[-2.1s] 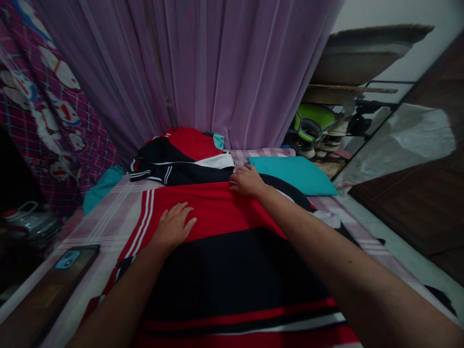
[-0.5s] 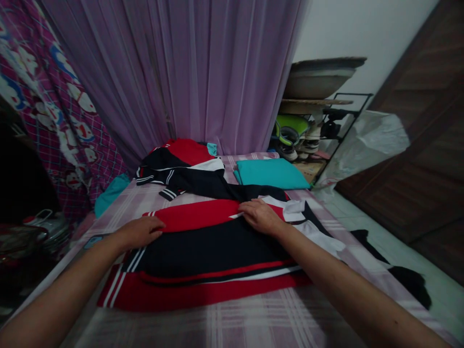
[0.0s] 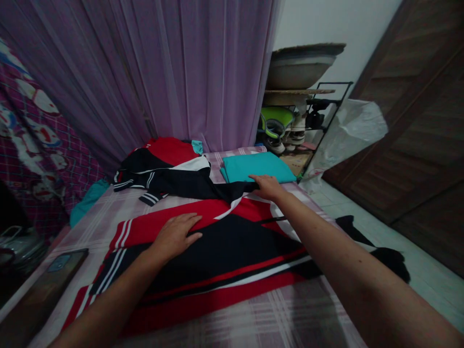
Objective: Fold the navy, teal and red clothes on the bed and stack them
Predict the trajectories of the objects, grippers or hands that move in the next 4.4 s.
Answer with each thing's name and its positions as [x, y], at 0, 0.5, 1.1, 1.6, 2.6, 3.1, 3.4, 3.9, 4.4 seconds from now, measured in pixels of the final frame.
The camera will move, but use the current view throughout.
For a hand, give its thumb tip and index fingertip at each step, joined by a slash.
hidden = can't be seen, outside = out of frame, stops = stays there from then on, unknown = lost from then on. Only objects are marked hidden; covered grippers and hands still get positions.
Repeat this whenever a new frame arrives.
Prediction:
red, navy and white jacket: [214, 253] [217, 254] [216, 255] [224, 252] [214, 253] [213, 254] [212, 257] [211, 257] [211, 253]
left hand: [200, 234]/[202, 219] [187, 236]/[192, 227] [175, 237]/[177, 237] [205, 187]/[214, 177] [163, 231]/[162, 232] [158, 238]/[163, 233] [152, 225]/[150, 223] [151, 206]/[139, 213] [153, 246]/[150, 235]
right hand: [254, 191]/[249, 179] [271, 215]/[264, 215] [272, 219]/[265, 217] [273, 220]/[265, 217] [259, 222]/[252, 220] [242, 231]/[242, 232] [253, 242]/[251, 242] [243, 236]/[243, 235] [234, 235]/[236, 229]

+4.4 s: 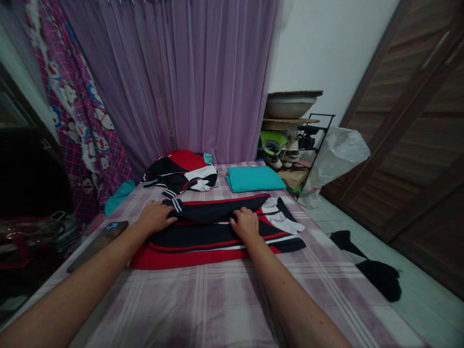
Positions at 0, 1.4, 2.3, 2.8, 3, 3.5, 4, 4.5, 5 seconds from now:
left hand: [176, 218]/[172, 213] [163, 221]/[171, 222] [151, 220]/[152, 218] [143, 229]/[155, 225] [163, 216]/[167, 211] [212, 228]/[206, 214] [215, 230]/[208, 215] [166, 206]/[164, 202] [162, 207]/[158, 206]
right hand: [232, 218]/[233, 216] [244, 238]/[243, 233] [244, 239]/[242, 228] [249, 220]/[248, 220] [239, 207]/[237, 204] [251, 209]/[254, 201] [228, 212]/[229, 205] [238, 212]/[240, 205] [239, 212]/[243, 203]

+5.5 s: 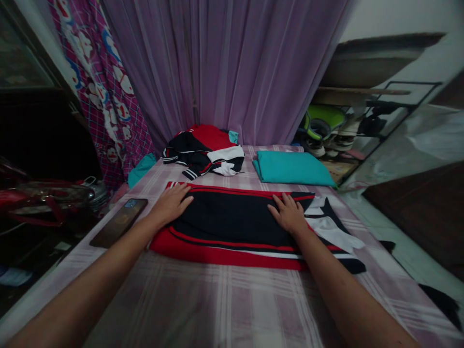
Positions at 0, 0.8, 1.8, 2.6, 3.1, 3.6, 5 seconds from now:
left hand: [190, 197]/[190, 187] [199, 211]/[194, 196] [202, 197]/[198, 187] [195, 189]/[194, 187] [192, 181]/[189, 184] [195, 181]/[196, 184] [203, 189]/[204, 180]
right hand: [269, 205]/[274, 195] [284, 221]/[285, 209] [287, 195]/[292, 189] [296, 196]/[293, 193] [294, 196]/[293, 193] [293, 196]/[293, 194] [258, 210]/[258, 201]

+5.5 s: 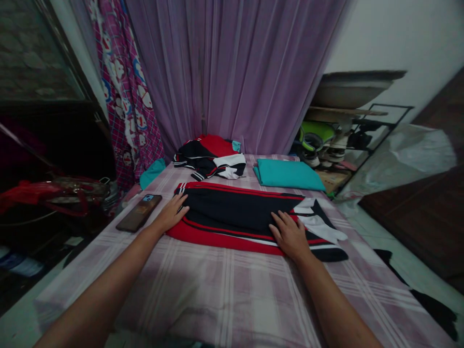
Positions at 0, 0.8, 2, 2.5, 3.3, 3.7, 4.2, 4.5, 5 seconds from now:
left hand: [187, 206]/[187, 195] [171, 209]/[168, 205] [170, 210]/[167, 206] [171, 213]/[166, 206] [168, 213]/[163, 207] [167, 209]/[166, 205] [169, 207]/[167, 199] [196, 217]/[195, 201] [207, 214]/[212, 208]
right hand: [272, 224]/[270, 212] [265, 233]/[262, 220] [266, 233]/[263, 221] [267, 235]/[264, 221] [262, 235]/[259, 222] [263, 236]/[260, 222] [263, 236]/[260, 222] [264, 234]/[261, 223] [273, 229]/[264, 216]

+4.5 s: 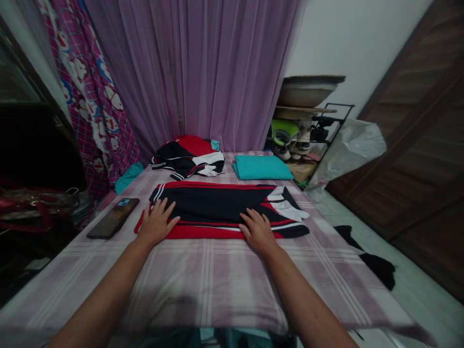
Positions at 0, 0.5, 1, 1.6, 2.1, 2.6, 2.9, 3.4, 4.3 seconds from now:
left hand: [177, 217]/[174, 202] [187, 212]/[192, 207] [200, 212]/[204, 209] [202, 216]/[204, 209] [187, 209]/[183, 200] [187, 210]/[183, 200] [187, 209]/[184, 200] [241, 221]/[242, 209] [212, 219]/[212, 208]
right hand: [241, 224]/[239, 215] [250, 219]/[241, 208] [240, 220]/[236, 208] [239, 220]/[236, 218] [225, 200]/[227, 190] [247, 197]/[252, 191] [254, 194]/[258, 189] [259, 189]/[264, 184] [246, 212]/[245, 203]

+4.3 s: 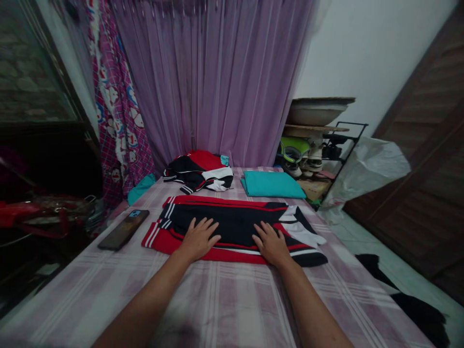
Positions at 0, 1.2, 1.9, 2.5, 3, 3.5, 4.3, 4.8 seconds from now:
red, navy and white jacket: [233, 228] [228, 231] [226, 231] [241, 230] [254, 232] [254, 237] [211, 219] [211, 221]
left hand: [219, 238]/[220, 226] [155, 235]/[154, 236] [157, 238]/[152, 243] [183, 225]/[181, 221] [245, 250]/[237, 246] [214, 196]/[210, 194] [171, 234]/[163, 237] [183, 232]/[180, 226]
right hand: [256, 233]/[255, 222] [179, 206]/[179, 197] [174, 210]/[172, 206] [202, 190]/[197, 190] [245, 209]/[235, 208] [275, 204]/[284, 202] [215, 169]/[213, 156] [241, 217]/[237, 221]

